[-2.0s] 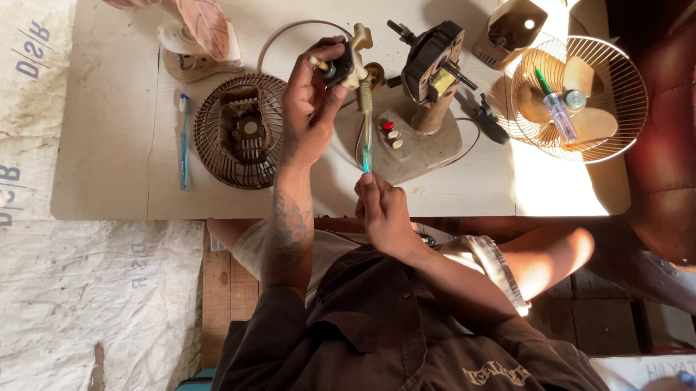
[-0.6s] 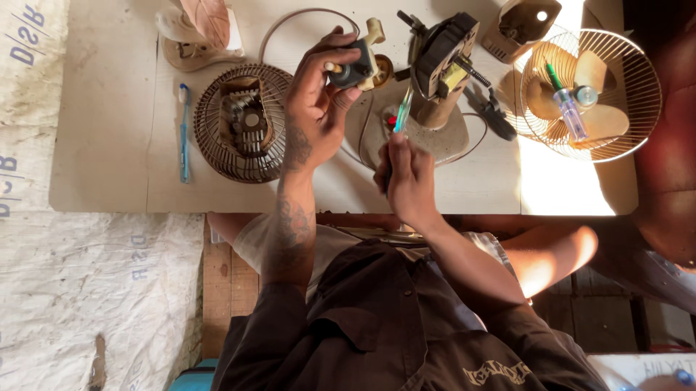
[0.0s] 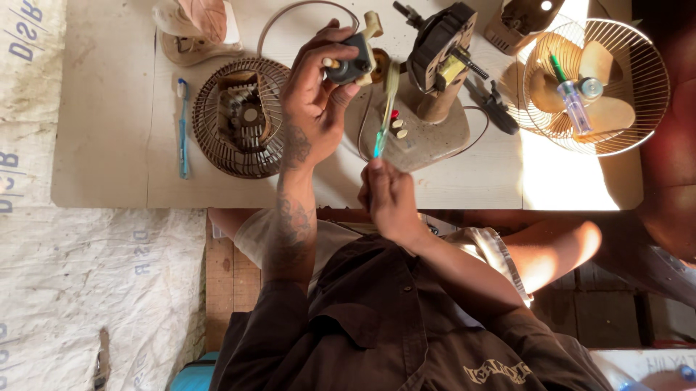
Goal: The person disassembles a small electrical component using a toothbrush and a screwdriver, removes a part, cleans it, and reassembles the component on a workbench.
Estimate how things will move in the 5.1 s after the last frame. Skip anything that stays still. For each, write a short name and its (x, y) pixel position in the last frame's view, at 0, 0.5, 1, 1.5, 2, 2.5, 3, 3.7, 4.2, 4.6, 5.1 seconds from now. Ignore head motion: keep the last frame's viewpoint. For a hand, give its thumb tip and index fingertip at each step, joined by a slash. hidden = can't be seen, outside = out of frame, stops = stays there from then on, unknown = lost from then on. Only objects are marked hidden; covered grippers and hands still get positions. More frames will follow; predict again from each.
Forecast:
teal and yellow toothbrush: (384, 128) (390, 124) (370, 130) (351, 150) (357, 148) (360, 144) (371, 127) (396, 121) (419, 100) (465, 4) (433, 15)
left hand: (361, 80)/(355, 51) (364, 84)/(344, 50) (370, 78)/(342, 46) (369, 83)/(341, 48) (367, 86)/(339, 49) (369, 88)/(341, 52) (372, 91)/(344, 53) (379, 84)/(335, 32) (377, 79)/(342, 32) (375, 78)/(344, 32) (373, 81)/(347, 41)
right hand: (379, 162)/(369, 193) (391, 149)/(385, 185) (375, 164)/(376, 198) (353, 178)/(361, 209) (362, 178)/(367, 216) (367, 170)/(367, 202) (377, 157)/(374, 194) (401, 158)/(398, 144) (470, 91)/(453, 83) (520, 10)/outside outside

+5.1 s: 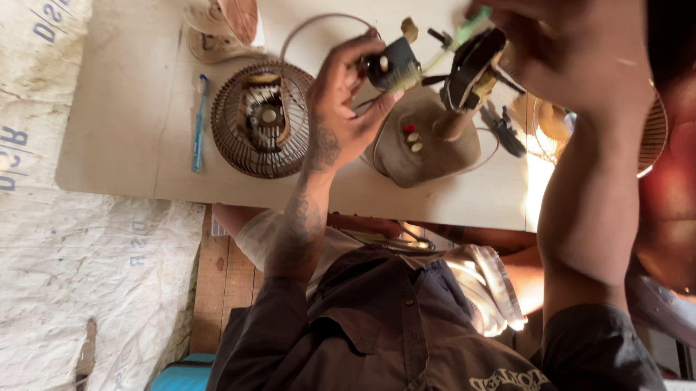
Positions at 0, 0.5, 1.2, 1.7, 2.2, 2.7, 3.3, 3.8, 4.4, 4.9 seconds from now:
dark grey and cream fan gearbox: (394, 64) (380, 64) (390, 78) (391, 95) (409, 78) (409, 78) (409, 78) (449, 69) (480, 55) (474, 54)
teal and yellow toothbrush: (468, 29) (475, 82) (481, 132) (492, 92) stops
black-handled screwdriver: (503, 131) (503, 131) (503, 131) (503, 131) (503, 131) (555, 110) (566, 140) (502, 117) (531, 53) (518, 68)
fan base with motor: (446, 119) (446, 119) (446, 119) (446, 119) (446, 119) (456, 115) (465, 75) stops
left hand: (400, 87)/(381, 47) (380, 83)/(369, 42) (397, 108)/(385, 74) (406, 128)/(372, 76) (415, 169)/(375, 117) (443, 182)/(440, 140) (430, 123)/(393, 86) (459, 109)/(428, 44) (472, 102)/(457, 45) (463, 98)/(446, 46)
right hand: (542, 13)/(530, 14) (616, 14)/(602, 32) (490, 139)/(488, 126) (504, 150)/(505, 139) (528, 155)/(548, 142) (537, 138)/(538, 138) (624, 168)/(646, 151) (511, 113)/(513, 96) (482, 101)/(492, 90) (472, 109)/(480, 96)

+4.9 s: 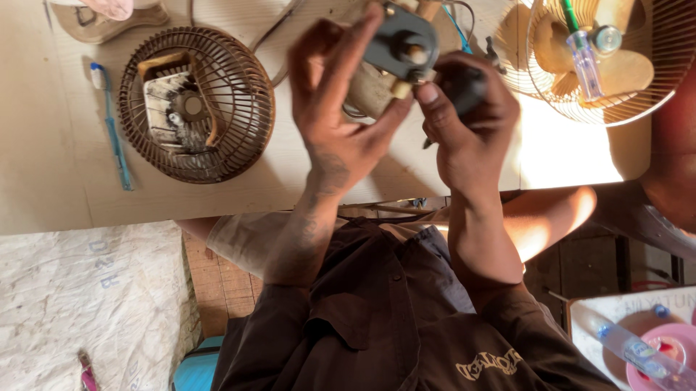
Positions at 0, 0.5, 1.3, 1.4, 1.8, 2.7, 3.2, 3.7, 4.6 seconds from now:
dark grey and cream fan gearbox: (400, 43) (383, 52) (378, 62) (375, 70) (372, 73) (365, 67) (368, 72) (359, 76) (367, 72)
teal and yellow toothbrush: (458, 30) (458, 30) (456, 32) (469, 26) (616, 32) (568, 75) (551, 79) (534, 66) (534, 63)
black-handled screwdriver: (455, 98) (476, 52) (463, 127) stops
left hand: (408, 82)/(364, 28) (398, 88)/(347, 32) (398, 98)/(346, 43) (402, 98)/(346, 45) (400, 96)/(347, 43) (395, 86)/(342, 32) (393, 88)/(342, 40) (384, 93)/(340, 43) (388, 96)/(339, 43)
right hand: (423, 94)/(433, 70) (460, 57)/(476, 47) (471, 57)/(474, 51) (489, 46)/(492, 38) (694, 76)/outside (630, 78)/(672, 53) (625, 80)/(671, 58) (595, 71)/(628, 65) (607, 80)/(628, 70)

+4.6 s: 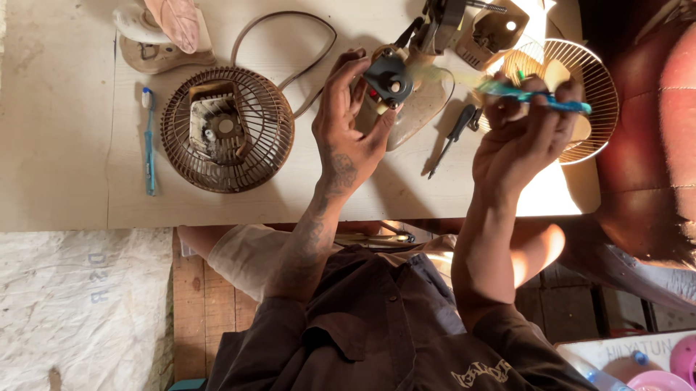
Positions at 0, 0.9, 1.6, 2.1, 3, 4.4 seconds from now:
dark grey and cream fan gearbox: (388, 79) (392, 78) (396, 76) (395, 77) (403, 67) (404, 66)
teal and yellow toothbrush: (502, 89) (595, 116) (439, 121) stops
black-handled screwdriver: (455, 134) (455, 134) (455, 134) (462, 134) (528, 51) (511, 57)
left hand: (397, 110)/(365, 66) (400, 106)/(385, 74) (406, 108)/(390, 73) (413, 113)/(394, 77) (438, 106)/(410, 60) (439, 104)/(414, 56)
right hand: (553, 99)/(566, 93) (586, 127)/(605, 120) (466, 124)/(463, 102) (457, 134)/(481, 117) (530, 46)/(562, 13) (502, 32)/outside

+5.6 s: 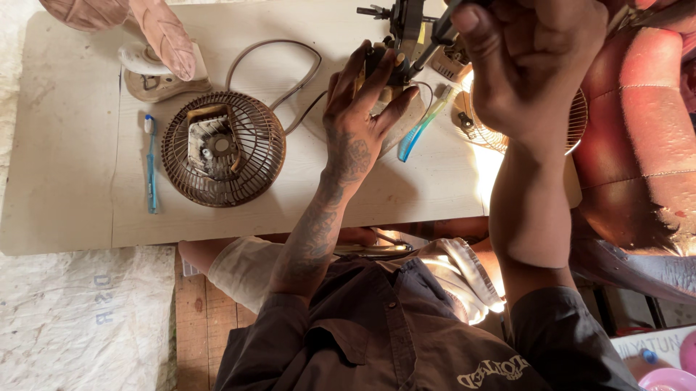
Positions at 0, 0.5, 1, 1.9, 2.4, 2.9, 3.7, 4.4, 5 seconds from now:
black-handled screwdriver: (448, 24) (458, 26) (454, 28) (453, 42) (448, 53) (453, 68) (435, 87) (470, 109) (426, 99)
left hand: (413, 95)/(393, 55) (414, 96)/(394, 56) (412, 93)/(392, 54) (411, 96)/(387, 58) (407, 96)/(387, 66) (407, 91)/(402, 70) stops
right hand: (468, 16)/outside (463, 21)/outside (458, 16)/outside (431, 54)/outside (424, 67)/(479, 3) (433, 82)/(500, 20) (434, 93)/(443, 51) (459, 114)/(550, 79) (407, 96)/(406, 79)

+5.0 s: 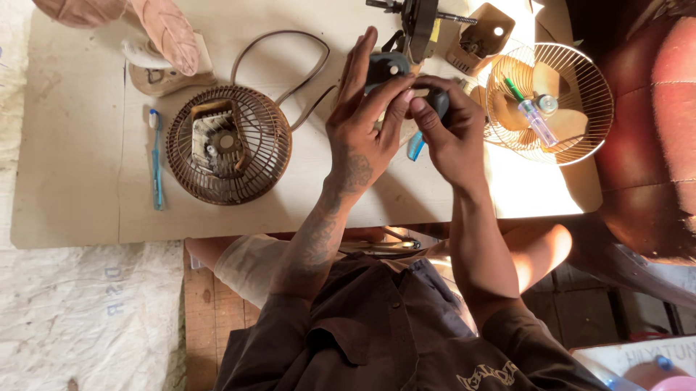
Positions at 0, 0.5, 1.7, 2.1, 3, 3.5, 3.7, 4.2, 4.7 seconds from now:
dark grey and cream fan gearbox: (386, 71) (383, 73) (385, 77) (394, 77) (410, 80) (412, 82) stops
black-handled screwdriver: (434, 106) (427, 111) (434, 116) (546, 79) (463, 26) (463, 19) (462, 21) (426, 56) (431, 34)
left hand: (411, 95)/(410, 77) (415, 97)/(395, 83) (314, 86)/(320, 72) (378, 89)/(367, 55) (393, 74)/(394, 39) (396, 78)/(396, 44) stops
right hand: (415, 101)/(414, 84) (405, 104)/(406, 90) (412, 110)/(429, 87) (572, 74)/(638, 33) (448, 46)/outside (442, 40)/outside (429, 34)/outside (388, 80)/outside (385, 71)/(430, 7)

